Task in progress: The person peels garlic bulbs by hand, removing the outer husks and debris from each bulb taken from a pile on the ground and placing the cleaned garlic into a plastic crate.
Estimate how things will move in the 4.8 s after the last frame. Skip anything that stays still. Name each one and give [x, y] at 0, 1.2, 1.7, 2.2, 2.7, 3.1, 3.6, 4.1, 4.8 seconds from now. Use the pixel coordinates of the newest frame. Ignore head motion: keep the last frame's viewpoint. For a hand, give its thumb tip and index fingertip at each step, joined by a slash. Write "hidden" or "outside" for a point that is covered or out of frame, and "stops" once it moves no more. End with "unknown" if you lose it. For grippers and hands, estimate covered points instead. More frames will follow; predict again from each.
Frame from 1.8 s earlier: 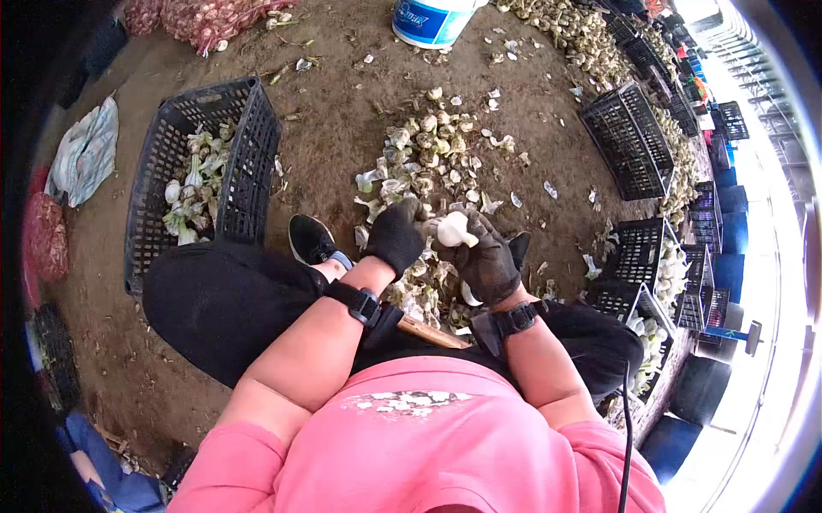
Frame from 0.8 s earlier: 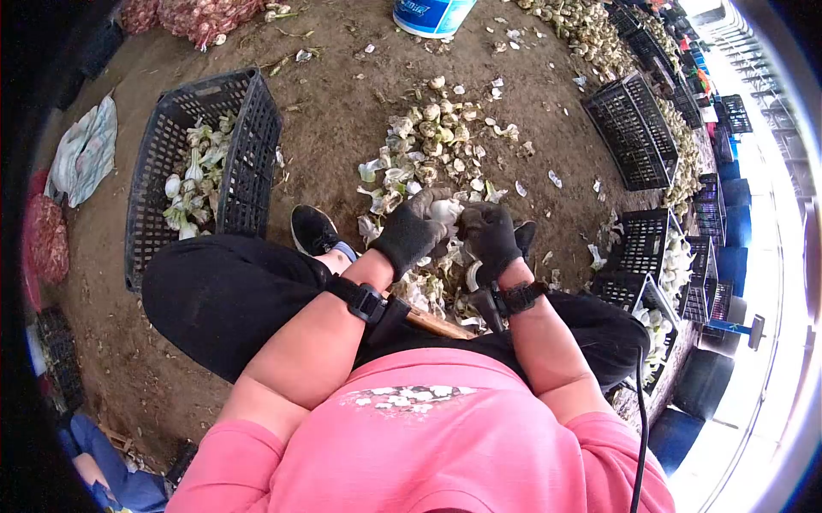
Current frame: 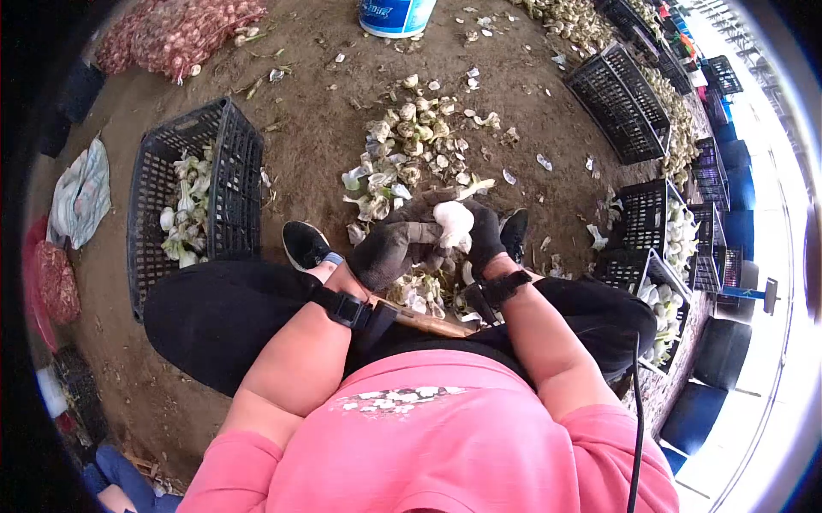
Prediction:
garlic bulb: [452, 222] [452, 225] [487, 231] hidden hidden hidden hidden hidden hidden
garlic bulb: hidden hidden hidden hidden hidden [406, 177] [422, 191] [435, 200] [429, 208]
left hand: [436, 228]/[451, 197] [438, 238]/[457, 211] [470, 249]/[490, 226] [442, 237]/[434, 212] [414, 229]/[414, 214] [400, 184]/[399, 175] [412, 188]/[419, 184] [419, 197]/[425, 170] [416, 216]/[433, 179]
right hand: [447, 213]/[447, 208] [498, 225]/[504, 229] [483, 229]/[476, 212] [603, 177]/[605, 171] [420, 135]/[421, 125] [411, 186]/[408, 171] [422, 201]/[424, 181] [444, 200]/[439, 180] [442, 191]/[434, 190]

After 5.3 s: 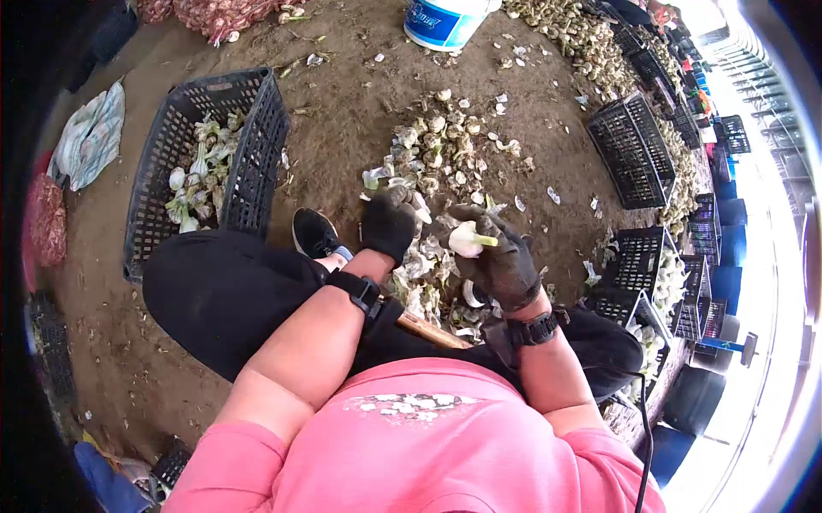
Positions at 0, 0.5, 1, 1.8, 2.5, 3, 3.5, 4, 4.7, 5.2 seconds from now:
garlic bulb: [466, 240] [459, 216] [459, 212] [463, 219] [494, 231] hidden hidden hidden hidden hidden
left hand: [409, 203]/[411, 203] [461, 227]/[465, 199] [457, 228]/[457, 194] [458, 230]/[461, 203] [466, 254]/[473, 232] [468, 257]/[479, 238] [431, 215]/[431, 195] [444, 226]/[446, 209] [420, 237]/[421, 228] [398, 242]/[398, 235]
right hand: [483, 214]/[459, 212] [479, 208]/[468, 200] [460, 229]/[455, 235] [478, 217]/[464, 225] [499, 232]/[496, 218] [548, 201]/[549, 194] [372, 164]/[393, 143] [441, 306]/[431, 289] [458, 110]/[477, 97] [438, 166]/[431, 159]

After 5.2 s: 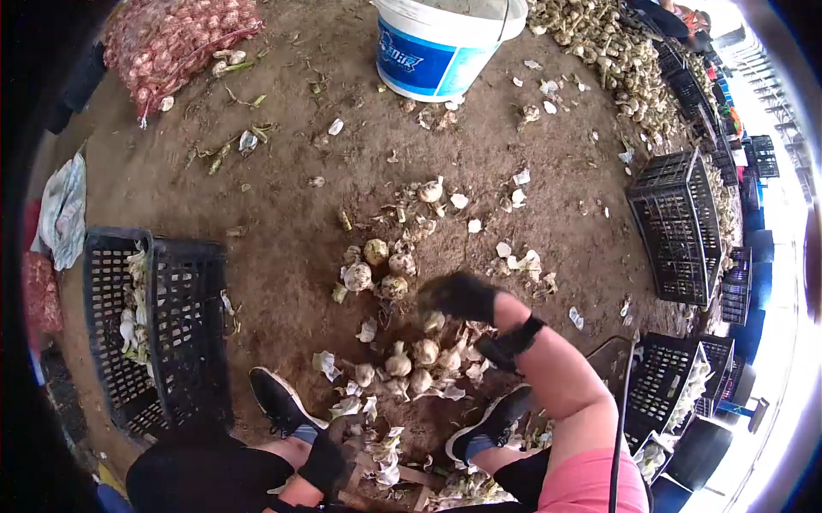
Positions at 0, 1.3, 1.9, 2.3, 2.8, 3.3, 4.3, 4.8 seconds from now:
garlic bulb: hidden [401, 346] outside outside outside outside [399, 488] outside
left hand: [359, 438]/[361, 423] [391, 439]/[388, 404] outside outside/[390, 512] outside/[397, 489] outside/[415, 511] [384, 488]/[403, 469] outside
right hand: [421, 304]/[414, 288] [428, 366]/[422, 356] outside outside outside/[417, 502] outside/[412, 507] [401, 506]/[419, 496] [446, 463]/[445, 447]

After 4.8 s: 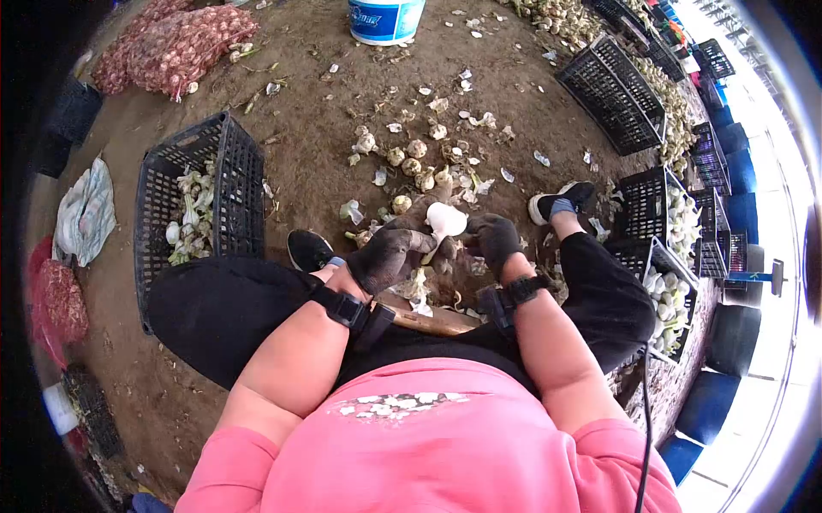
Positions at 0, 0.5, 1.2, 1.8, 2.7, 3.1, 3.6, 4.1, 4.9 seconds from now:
garlic bulb: [444, 219] [666, 210] hidden hidden hidden hidden hidden hidden hidden
garlic bulb: [443, 177] [443, 177] [443, 170] [441, 209] [434, 214] [449, 204] [438, 211] [451, 237] hidden
left hand: [437, 238]/[455, 211] [438, 240]/[439, 216] [415, 226]/[420, 215] [434, 204]/[437, 197] [419, 215]/[440, 192] [415, 221]/[413, 196] [435, 226]/[439, 193] [448, 254]/[472, 211] [426, 270]/[439, 239]
right hand: [458, 217]/[454, 212] [651, 205]/[640, 202] [440, 167]/[441, 159] [433, 220]/[435, 189] [448, 199]/[437, 202] [464, 198]/[456, 185] [466, 197]/[461, 201] [454, 182]/[451, 162] [684, 217]/[675, 208]

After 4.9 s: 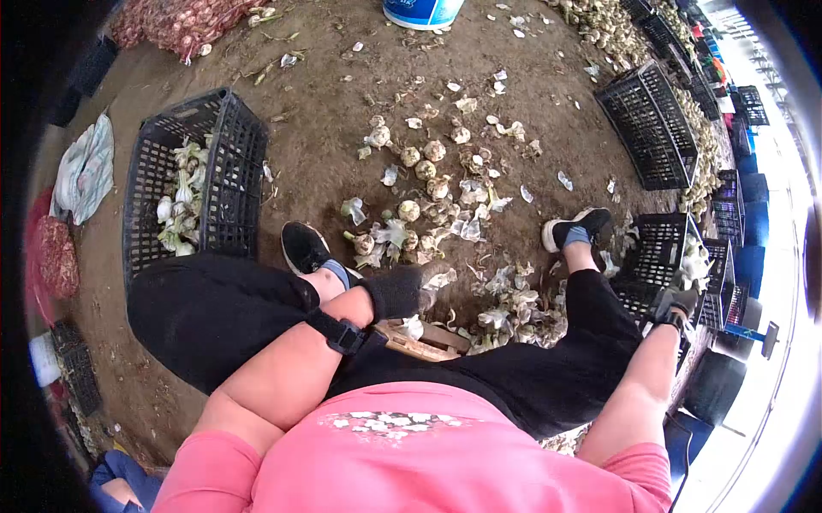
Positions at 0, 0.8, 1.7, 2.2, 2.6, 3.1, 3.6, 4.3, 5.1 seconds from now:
garlic bulb: [460, 135] [430, 145] [449, 258] [451, 245] [465, 254] [453, 241] [457, 246] [464, 234] [449, 246]
left hand: [424, 297]/[443, 263] [391, 210]/[392, 196] [427, 234]/[438, 204] [429, 269]/[461, 218] [408, 242]/[413, 239] [432, 243]/[431, 230] [440, 247]/[442, 228] [406, 246]/[411, 223] [429, 259]/[443, 222]
right hand: [697, 274]/[690, 263] [431, 162]/[441, 139] [450, 263]/[459, 231] [471, 231]/[452, 219] [465, 245]/[457, 236] [465, 233]/[453, 224] [467, 245]/[462, 228] [478, 243]/[481, 215] [475, 225]/[469, 228]

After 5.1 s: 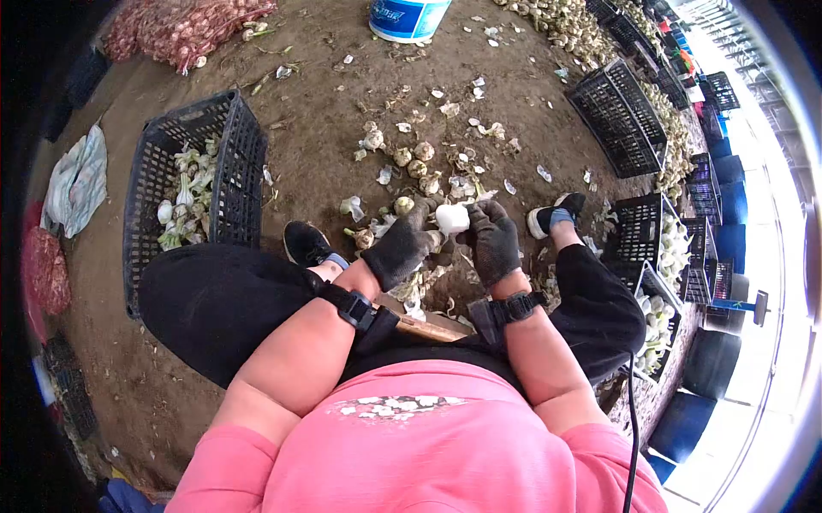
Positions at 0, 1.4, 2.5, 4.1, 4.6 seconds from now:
garlic bulb: [452, 219] [453, 252] [437, 236] hidden hidden
left hand: [436, 232]/[445, 199] [453, 247]/[457, 222] [434, 221]/[439, 213] [432, 279]/[437, 269] [418, 234]/[421, 217]
right hand: [473, 201]/[467, 204] [471, 263]/[475, 238] [474, 242]/[472, 231] [613, 208]/[607, 198] [429, 176]/[430, 174]

